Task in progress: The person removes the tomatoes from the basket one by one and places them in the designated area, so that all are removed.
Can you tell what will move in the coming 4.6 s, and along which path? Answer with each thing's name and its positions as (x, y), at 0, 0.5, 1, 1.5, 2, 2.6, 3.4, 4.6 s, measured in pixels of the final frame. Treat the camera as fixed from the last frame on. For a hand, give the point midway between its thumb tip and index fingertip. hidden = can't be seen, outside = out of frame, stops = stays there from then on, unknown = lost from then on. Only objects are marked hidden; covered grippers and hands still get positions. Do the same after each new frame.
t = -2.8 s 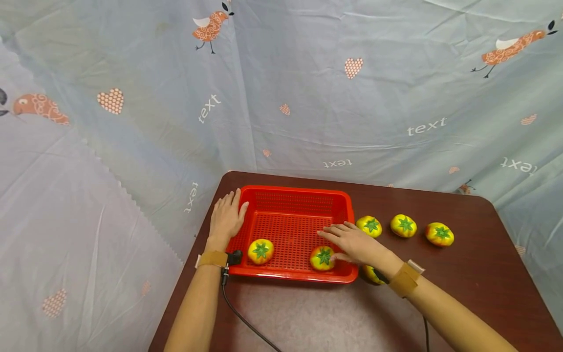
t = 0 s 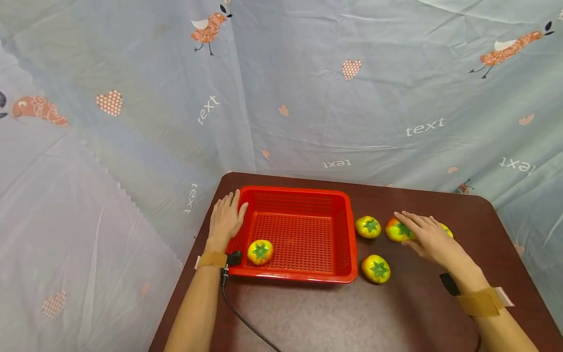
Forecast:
yellow-red tomato with green top: (399, 230) (408, 253) (408, 260) (412, 265) (412, 265) (416, 270) stops
right hand: (384, 229) (394, 252) (394, 258) (398, 263) (397, 263) (395, 257) (358, 204) (264, 228)

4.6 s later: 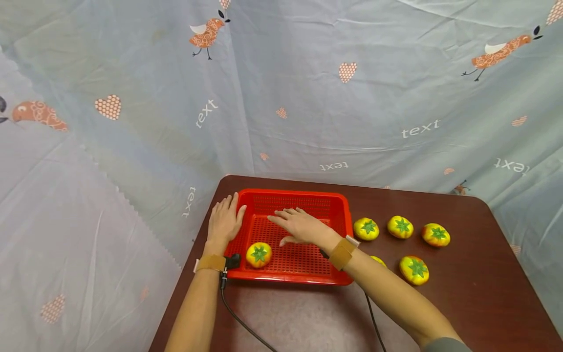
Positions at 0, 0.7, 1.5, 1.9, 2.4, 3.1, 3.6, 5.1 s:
yellow-red tomato with green top: (259, 254) (259, 254) (256, 258) (256, 258) (267, 234) (321, 201) (396, 204) (441, 269)
right hand: (263, 230) (249, 240) (239, 259) (239, 258) (250, 233) (303, 200) (376, 203) (420, 263)

